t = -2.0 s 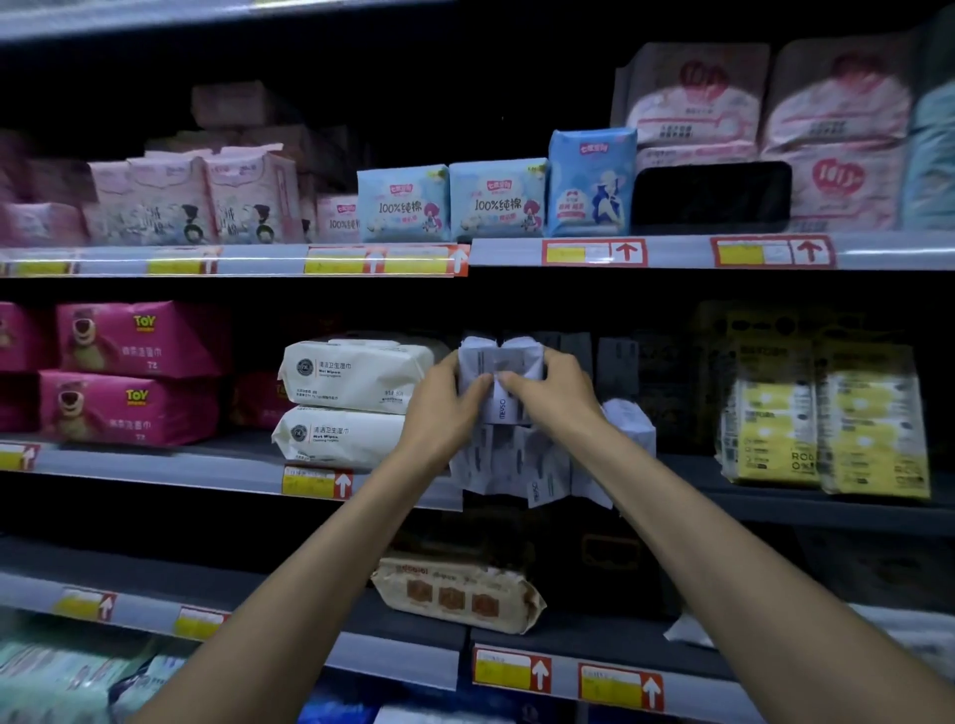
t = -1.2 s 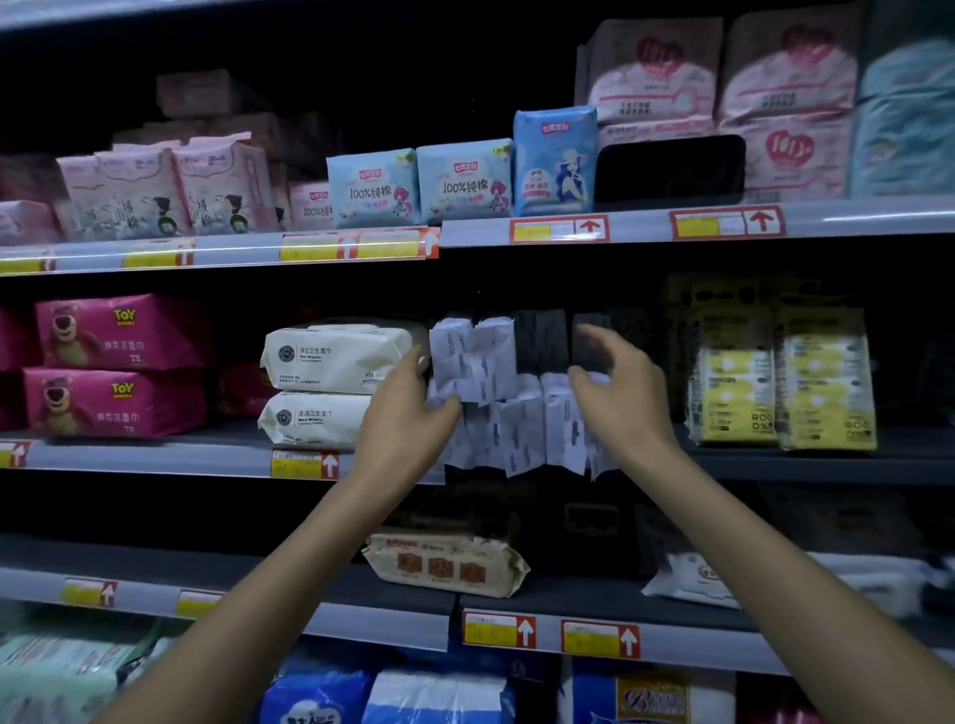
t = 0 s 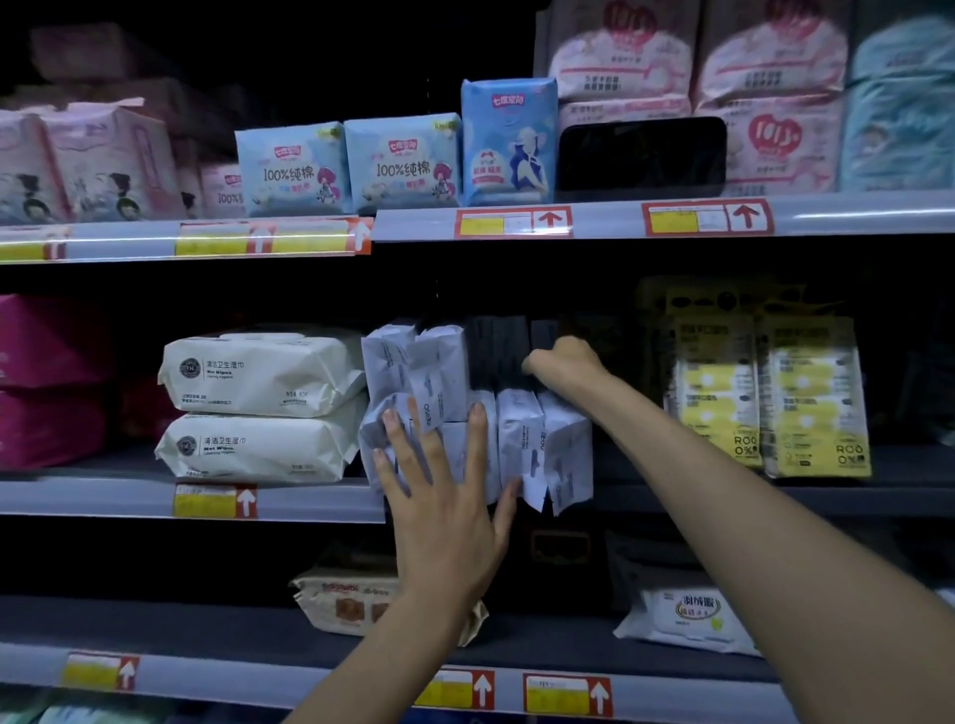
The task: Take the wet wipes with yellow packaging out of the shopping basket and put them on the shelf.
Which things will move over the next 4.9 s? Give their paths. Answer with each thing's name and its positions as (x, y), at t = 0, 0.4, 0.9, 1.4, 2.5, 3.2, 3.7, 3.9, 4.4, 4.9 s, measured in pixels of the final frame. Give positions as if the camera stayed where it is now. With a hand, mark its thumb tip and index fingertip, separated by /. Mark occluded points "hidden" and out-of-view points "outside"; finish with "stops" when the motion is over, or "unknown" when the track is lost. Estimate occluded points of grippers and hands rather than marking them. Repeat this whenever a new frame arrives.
left hand: (512, 476)/(465, 406) (511, 480)/(467, 407) (511, 524)/(481, 435) (557, 514)/(536, 449) (718, 446)/(678, 420) (747, 405)/(669, 374) (723, 422)/(681, 394) (716, 431)/(681, 333) (692, 436)/(721, 365) (724, 459)/(731, 382)
right hand: (529, 366)/(541, 375) (529, 368)/(540, 373) (539, 415)/(567, 372) (587, 486)/(602, 395) (797, 456)/(826, 362) (766, 433)/(832, 350) (761, 434)/(823, 354) (795, 448)/(832, 349) (821, 460)/(802, 364) (840, 458)/(800, 359)

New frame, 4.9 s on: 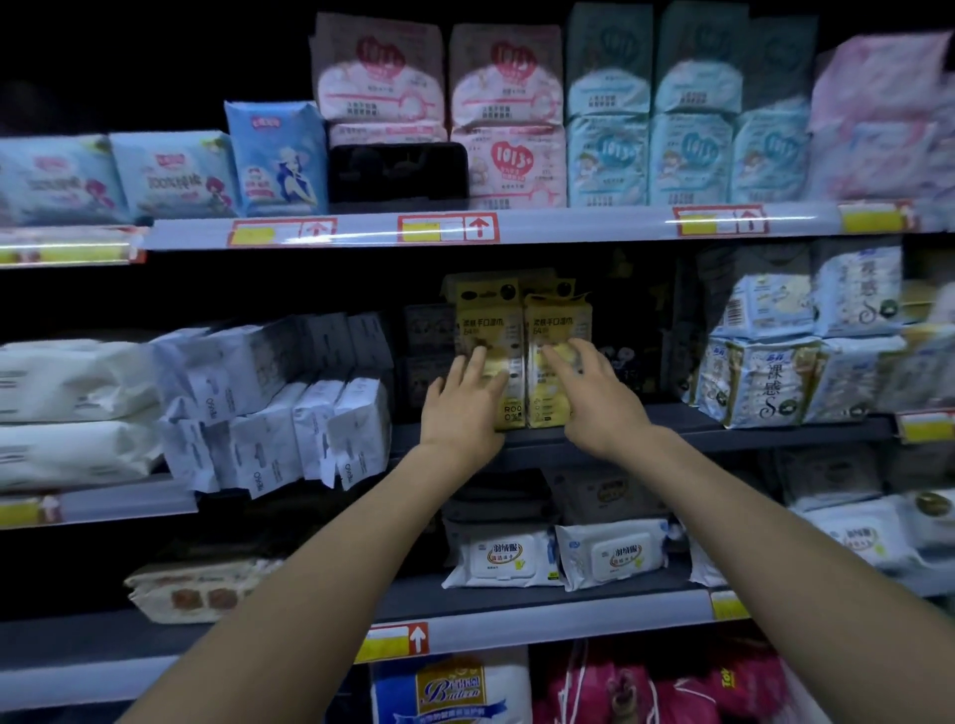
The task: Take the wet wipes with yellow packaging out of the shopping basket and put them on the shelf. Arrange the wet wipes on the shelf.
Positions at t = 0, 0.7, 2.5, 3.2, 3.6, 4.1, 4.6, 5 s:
yellow wet wipe pack: (491, 363) (459, 379) hidden hidden hidden hidden hidden hidden
yellow wet wipe pack: (558, 361) (533, 378) hidden hidden hidden hidden hidden hidden
left hand: (497, 427)/(504, 363) (397, 588)/(392, 471) outside (867, 621)/(846, 618) outside outside outside outside
right hand: (577, 418)/(549, 341) (461, 525)/(521, 413) outside outside unknown

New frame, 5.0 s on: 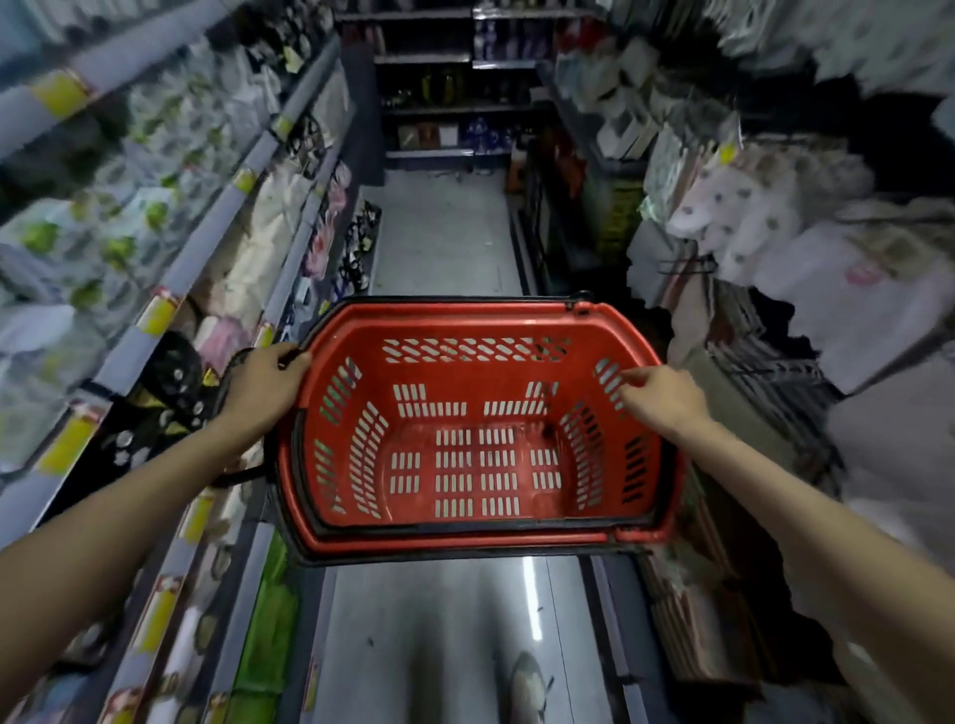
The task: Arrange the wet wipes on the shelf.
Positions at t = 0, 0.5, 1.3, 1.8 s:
red plastic shopping basket: (477, 430) (466, 300) (440, 204) (447, 227)
left hand: (310, 357)/(308, 363) (346, 252)/(332, 252) (363, 186)/(354, 180) (393, 218)/(383, 221)
right hand: (621, 385)/(615, 374) (580, 265)/(567, 255) (513, 185)/(507, 181) (500, 219)/(503, 214)

